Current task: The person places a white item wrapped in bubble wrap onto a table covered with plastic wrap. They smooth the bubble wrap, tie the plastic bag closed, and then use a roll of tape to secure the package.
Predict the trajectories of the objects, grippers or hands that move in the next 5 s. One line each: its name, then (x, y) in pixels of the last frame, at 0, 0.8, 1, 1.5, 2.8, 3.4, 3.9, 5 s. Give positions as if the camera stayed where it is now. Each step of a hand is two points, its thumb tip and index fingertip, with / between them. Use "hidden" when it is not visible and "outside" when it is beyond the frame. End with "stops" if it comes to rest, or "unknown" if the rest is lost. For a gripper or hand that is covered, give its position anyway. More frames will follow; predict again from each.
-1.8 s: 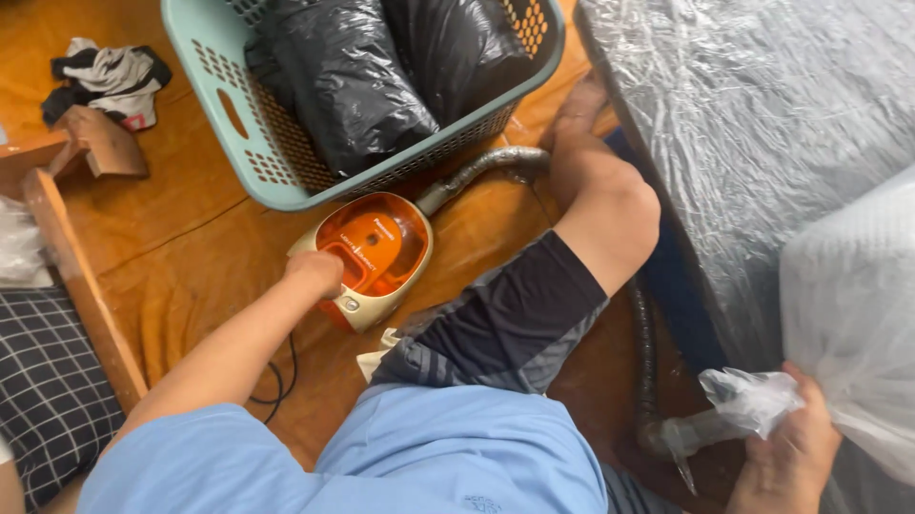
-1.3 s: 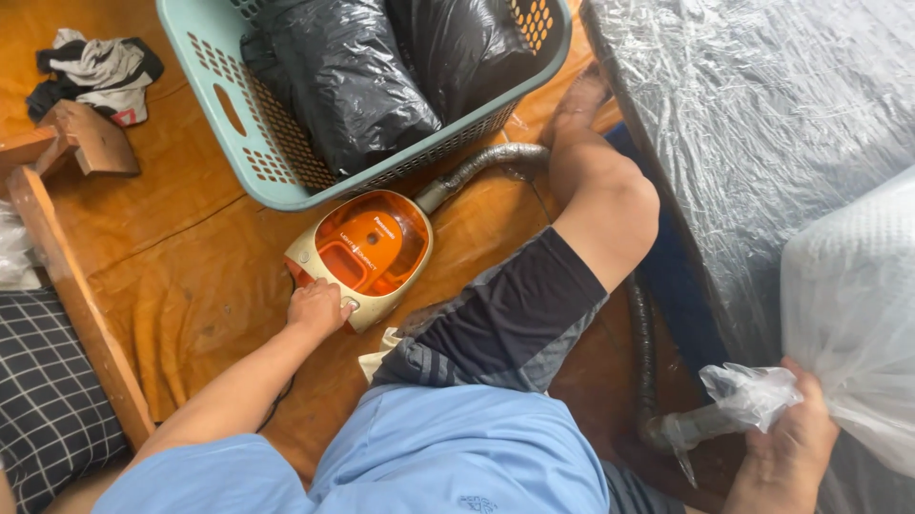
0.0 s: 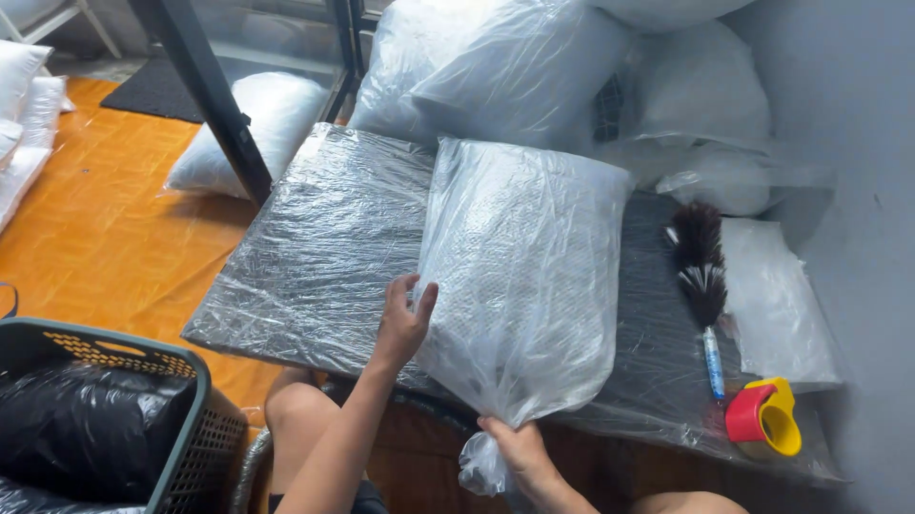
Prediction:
left hand: (433, 288)/(419, 275) (445, 276)/(435, 263) (446, 276)/(435, 264) (454, 277)/(429, 263) (456, 285)/(434, 270) (457, 286)/(436, 273) (457, 287)/(437, 273) (415, 278)/(413, 280)
right hand: (482, 420)/(491, 401) (482, 435)/(492, 423) (481, 434)/(488, 425) (482, 439)/(494, 422) (476, 445)/(489, 426) (476, 442)/(484, 427) stops

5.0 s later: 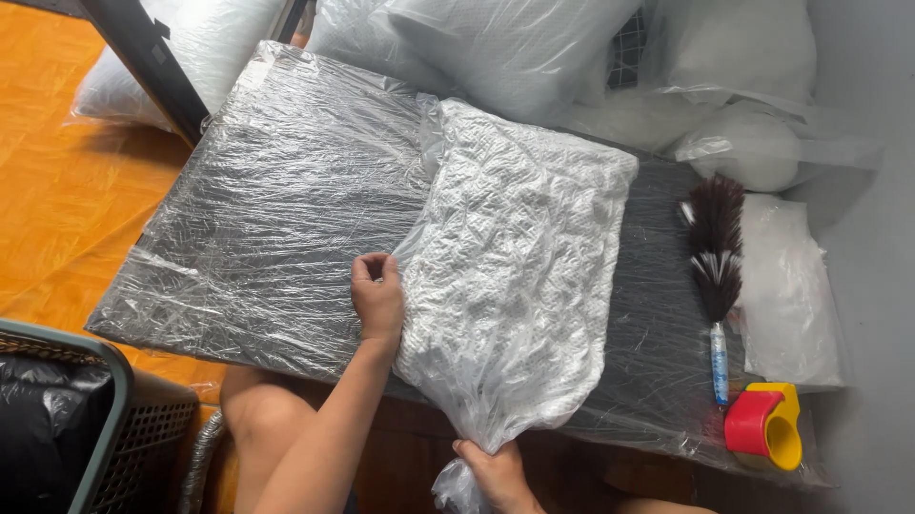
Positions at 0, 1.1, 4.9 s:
left hand: (390, 259)/(387, 261) (391, 170)/(391, 176) (622, 202)/(621, 197)

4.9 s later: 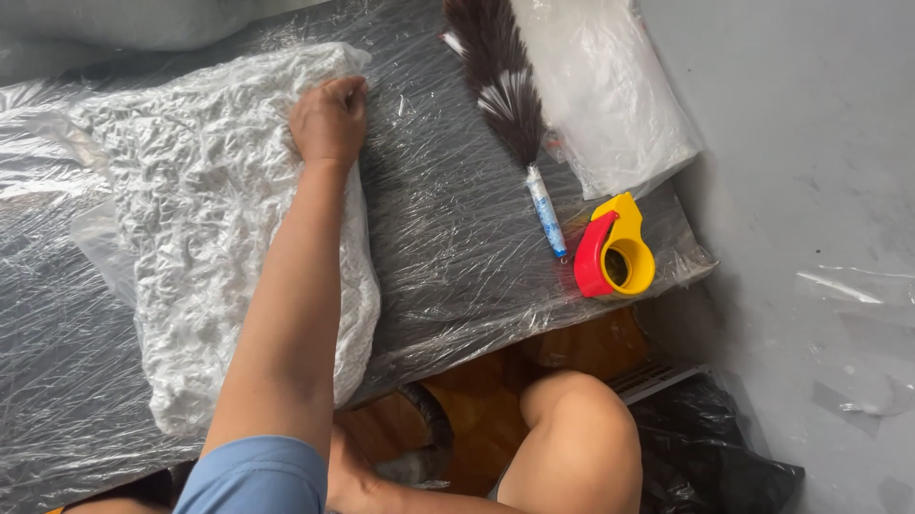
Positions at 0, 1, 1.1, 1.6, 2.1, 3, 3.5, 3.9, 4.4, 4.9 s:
white pillow in clear plastic bag: hidden (256, 242) (256, 242) (259, 249) (277, 247) (286, 243) (281, 247) (276, 251) (281, 257) (282, 254)
left hand: (361, 87)/(362, 79) (367, 244)/(377, 241) (369, 258)/(383, 257) (348, 278)/(337, 281) (292, 342)/(218, 269) (282, 348)/(209, 278) (282, 347)/(209, 281) (279, 342)/(218, 277) (266, 152)/(228, 111) (291, 142)/(247, 113)

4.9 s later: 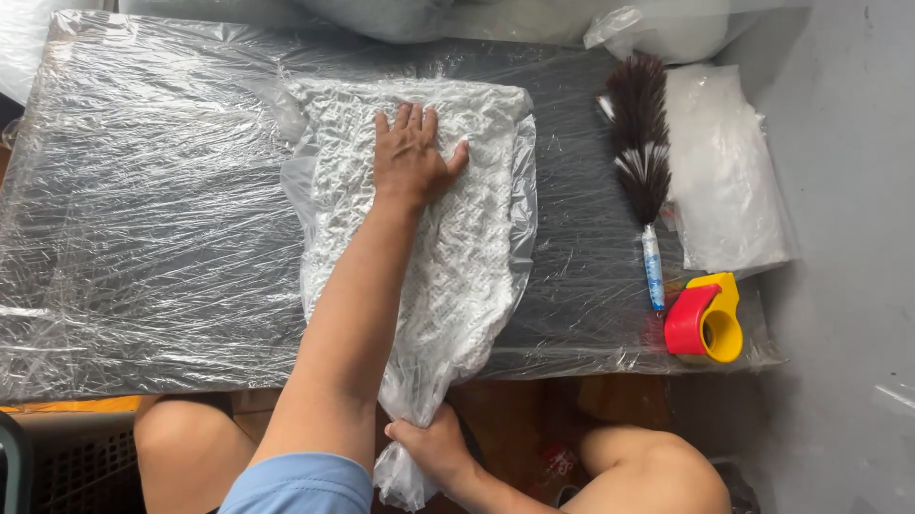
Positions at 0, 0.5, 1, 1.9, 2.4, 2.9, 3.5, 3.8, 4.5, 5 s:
left hand: (471, 141)/(434, 106) (468, 141)/(431, 104) (467, 140)/(432, 105) (466, 143)/(430, 106) (464, 143)/(430, 107) (463, 143)/(430, 107) (463, 143)/(430, 107) (463, 143)/(430, 108) (423, 120)/(374, 79) (418, 124)/(368, 94)
right hand: (392, 426)/(395, 422) (398, 434)/(403, 436) (399, 433)/(402, 435) (398, 435)/(404, 438) (398, 434)/(403, 437) (398, 434)/(405, 438) (397, 434)/(404, 438) (397, 434)/(404, 437) (394, 431)/(409, 436) (394, 432)/(413, 439)

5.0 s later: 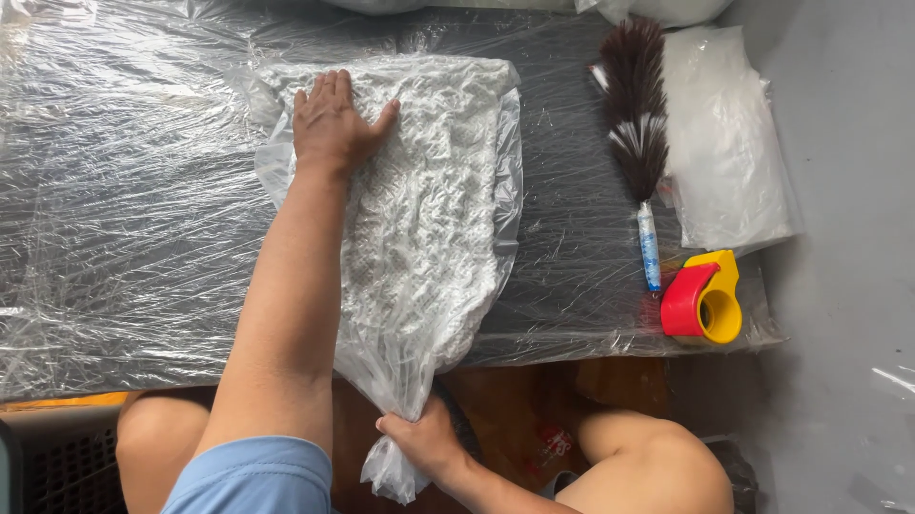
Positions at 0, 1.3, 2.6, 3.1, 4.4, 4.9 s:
left hand: (396, 99)/(344, 69) (300, 263)/(283, 263) (266, 250)/(278, 271) (282, 247)/(284, 264) (287, 248)/(289, 269) (287, 248)/(290, 270)
right hand: (383, 419)/(402, 426) (386, 413)/(391, 404) stops

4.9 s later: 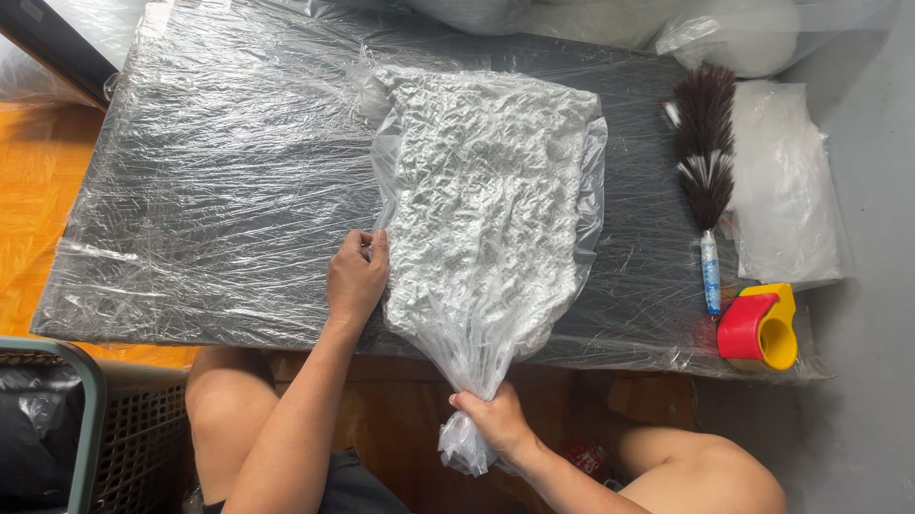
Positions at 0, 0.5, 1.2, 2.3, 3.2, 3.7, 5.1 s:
left hand: (383, 232)/(378, 253) (382, 233)/(378, 252) (383, 233)/(378, 252) (382, 233)/(378, 251) (382, 233)/(378, 251) (383, 233)/(377, 251) (498, 284)/(437, 242)
right hand: (455, 397)/(461, 397) (455, 397)/(462, 398) (455, 397)/(461, 397) (455, 397)/(461, 397) (455, 396)/(459, 396) (454, 396)/(461, 399) (463, 390)/(458, 375)

